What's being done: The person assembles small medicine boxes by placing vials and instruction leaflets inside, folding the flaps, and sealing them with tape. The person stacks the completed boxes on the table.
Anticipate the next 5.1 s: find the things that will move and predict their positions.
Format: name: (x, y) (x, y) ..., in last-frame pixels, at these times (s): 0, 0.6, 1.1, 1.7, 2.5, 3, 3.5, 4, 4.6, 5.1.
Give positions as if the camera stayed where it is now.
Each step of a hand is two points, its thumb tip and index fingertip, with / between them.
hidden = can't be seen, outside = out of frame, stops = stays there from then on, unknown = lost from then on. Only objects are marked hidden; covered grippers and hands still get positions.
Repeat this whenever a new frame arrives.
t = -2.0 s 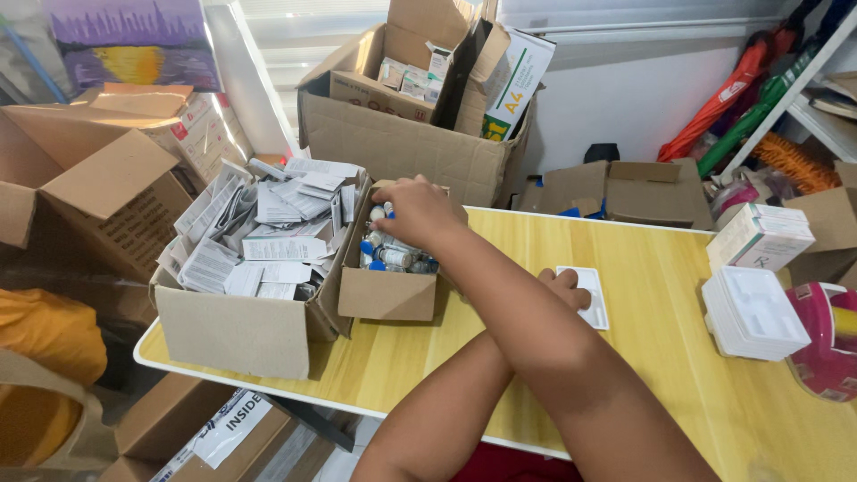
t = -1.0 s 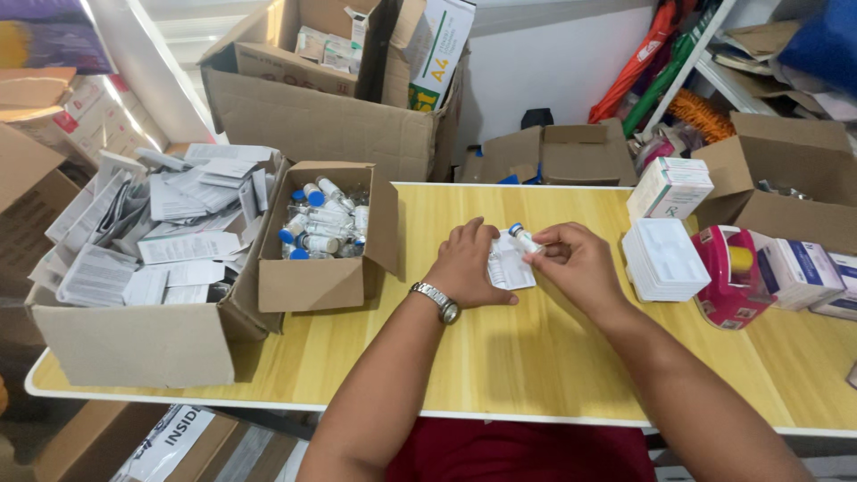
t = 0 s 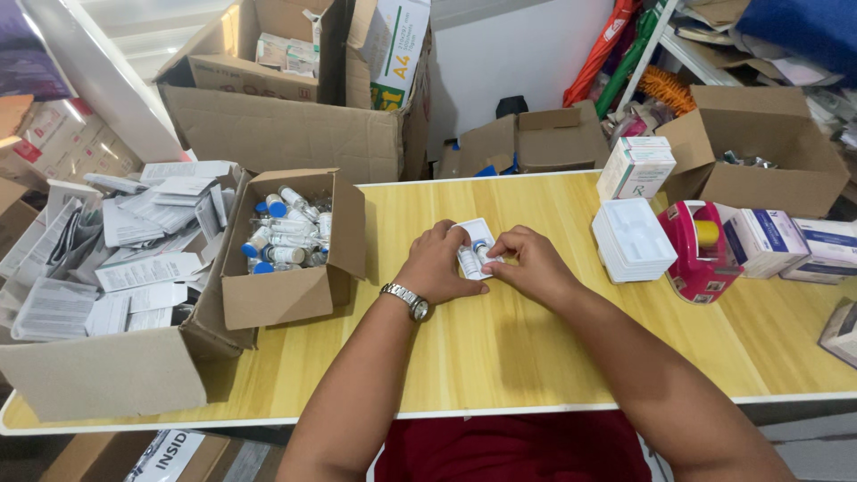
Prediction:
white plastic vial tray: (474, 249) (476, 250) (478, 250) (479, 251) (477, 249) (457, 253) (467, 246) (467, 246) (467, 246) (486, 262)
folded instruction leaflet: hidden hidden hidden hidden hidden hidden hidden (101, 147) (464, 230) (483, 255)
left hand: (482, 293)/(465, 243) (483, 294)/(478, 242) (483, 295)/(471, 241) (483, 296)/(472, 243) (486, 293)/(485, 243) (458, 245)/(455, 209) (109, 151)/(119, 140) (77, 143)/(85, 132) (452, 218)/(445, 210) (466, 249)/(467, 234)
right hand: (487, 270)/(492, 259) (493, 269)/(502, 264) (496, 268)/(489, 255) (495, 273)/(491, 267) (496, 259)/(495, 251) (460, 274)/(452, 259) (369, 286)/(372, 277) (386, 268)/(386, 259) (466, 227)/(458, 182) (480, 248)/(478, 223)

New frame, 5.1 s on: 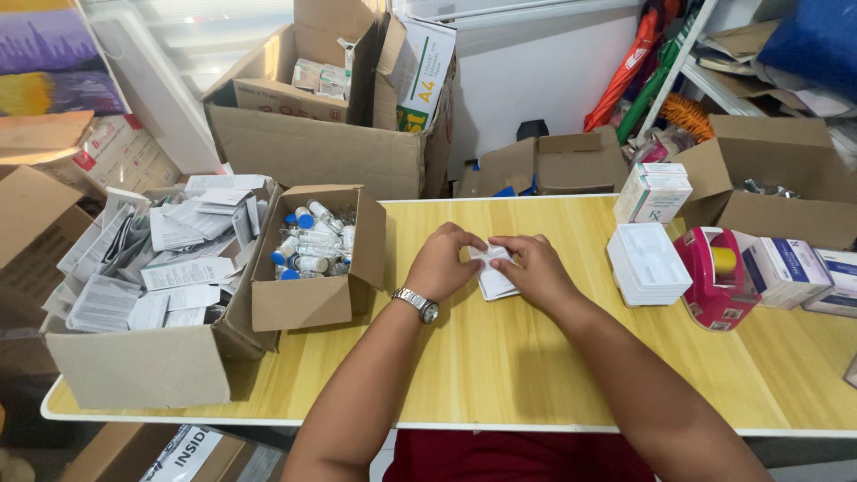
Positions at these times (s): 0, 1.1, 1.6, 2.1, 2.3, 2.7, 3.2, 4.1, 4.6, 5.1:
white plastic vial tray: (498, 278) (469, 268) (474, 265) (478, 263) (481, 267) (513, 280) stops
folded instruction leaflet: (495, 272) (462, 271) (472, 265) (478, 262) (481, 264) (511, 278) stops
white Rx medicine box: hidden hidden hidden (38, 113) (363, 165) (491, 237) (499, 233) (502, 254) (499, 272) (502, 275)
left hand: (479, 265)/(481, 249) (313, 196)/(311, 187) (64, 249)/(60, 249) outside (309, 157)/(300, 129) (468, 215)/(472, 200) (504, 280)/(481, 190) (497, 273)/(479, 202) (482, 271)/(492, 225) (493, 272)/(491, 214)
right hand: (494, 264)/(494, 240) (479, 275)/(482, 253) (476, 279)/(477, 263) (477, 274)/(479, 259) (480, 274)/(501, 219) (497, 267)/(543, 194) (491, 295)/(543, 212) (526, 249)/(538, 210) (544, 246)/(546, 234) (533, 242)/(530, 233)

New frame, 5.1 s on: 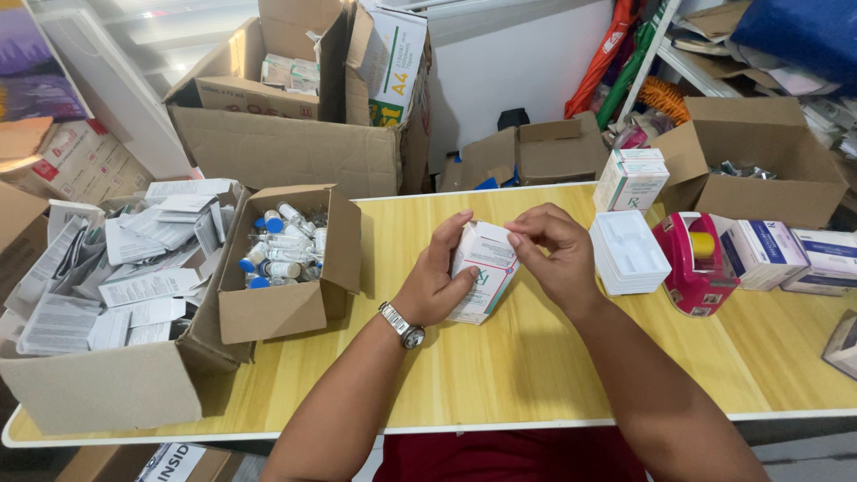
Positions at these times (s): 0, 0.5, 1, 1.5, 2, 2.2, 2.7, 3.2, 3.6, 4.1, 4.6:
white plastic vial tray: (480, 279) (480, 279) (480, 279) (480, 279) (474, 266) (478, 267) (520, 220) (508, 239) (500, 245) (501, 244) (497, 231)
folded instruction leaflet: (480, 277) (480, 277) (480, 277) (480, 277) (474, 264) (480, 264) (520, 219) (508, 238) (500, 243) (501, 243) (498, 229)
white Rx medicine box: (482, 273) (479, 278) (489, 226) (461, 204) (442, 236) (444, 237) (478, 271) (478, 282) (470, 276) (469, 267) (478, 255)
left hand: (473, 270)/(467, 212) (467, 266)/(470, 234) (473, 268)/(464, 269) (446, 254)/(455, 200) (411, 277)/(436, 211) (413, 281)/(433, 210) (456, 313)/(472, 235) (474, 313)/(468, 256) (468, 307)/(458, 244) (467, 292)/(458, 232) (482, 284)/(464, 222)
right hand: (511, 238)/(507, 229) (498, 254)/(499, 240) (522, 224)/(501, 209) (501, 239)/(496, 213) (479, 275)/(487, 219) (482, 278)/(485, 229) (515, 224)/(543, 203) (502, 241)/(531, 229) (496, 245)/(528, 230) (494, 247)/(524, 229) (490, 239)/(506, 224)

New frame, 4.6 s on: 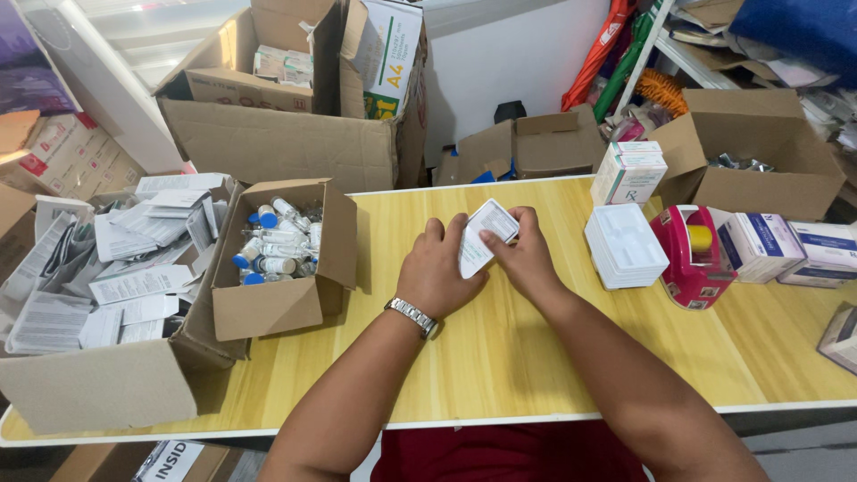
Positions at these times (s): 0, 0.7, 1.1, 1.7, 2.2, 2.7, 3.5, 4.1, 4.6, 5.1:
white Rx medicine box: (475, 249) (473, 235) (476, 244) (476, 246) (481, 251) (491, 254) (489, 252) (495, 252) stops
left hand: (480, 278)/(461, 215) (477, 251)/(453, 211) (482, 261)/(464, 224) (476, 256)/(460, 231) (466, 246)/(464, 227) (474, 255)/(460, 223) (476, 254)/(475, 237) stops
right hand: (488, 233)/(504, 218) (492, 231)/(483, 218) (489, 240)/(492, 214) (488, 242)/(498, 222) (494, 236)/(496, 216) (499, 230)/(498, 222) (495, 242)/(494, 233) (734, 263)/(737, 279) (709, 263)/(707, 271) (728, 257)/(719, 266)

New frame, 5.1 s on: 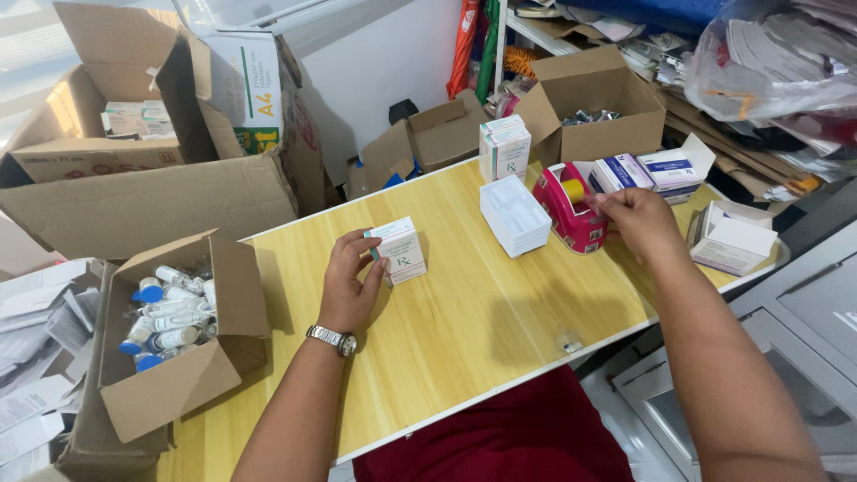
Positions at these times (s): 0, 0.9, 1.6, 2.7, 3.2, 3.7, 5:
pink tape dispenser: (572, 208) (572, 208) (567, 211) (566, 212) (567, 213) (550, 221) (550, 221)
strip of clear tape: hidden (590, 205) (591, 212) (594, 216) (604, 236) (446, 242) (387, 241)
right hand: (601, 199)/(597, 208) (601, 204)/(624, 195) (611, 216)/(633, 209) (611, 222)/(627, 214) (608, 237)/(635, 226) (452, 243)/(468, 225) (395, 248)/(394, 236)

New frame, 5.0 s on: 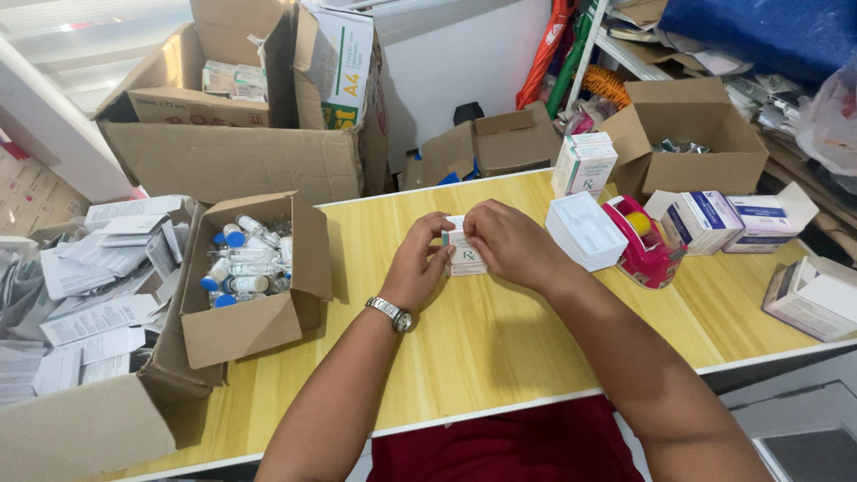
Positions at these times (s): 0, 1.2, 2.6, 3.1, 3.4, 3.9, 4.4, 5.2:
left hand: (451, 250)/(450, 227) (451, 251)/(450, 227) (458, 264)/(438, 211) (456, 262)/(439, 213) (455, 263)/(439, 215) stops
right hand: (471, 241)/(474, 229) (468, 234)/(480, 220) (606, 165)/(592, 117) (615, 171)/(599, 157) (614, 168)/(601, 145) (600, 159)/(606, 156) (596, 156)/(599, 144) (626, 156)/(601, 150)

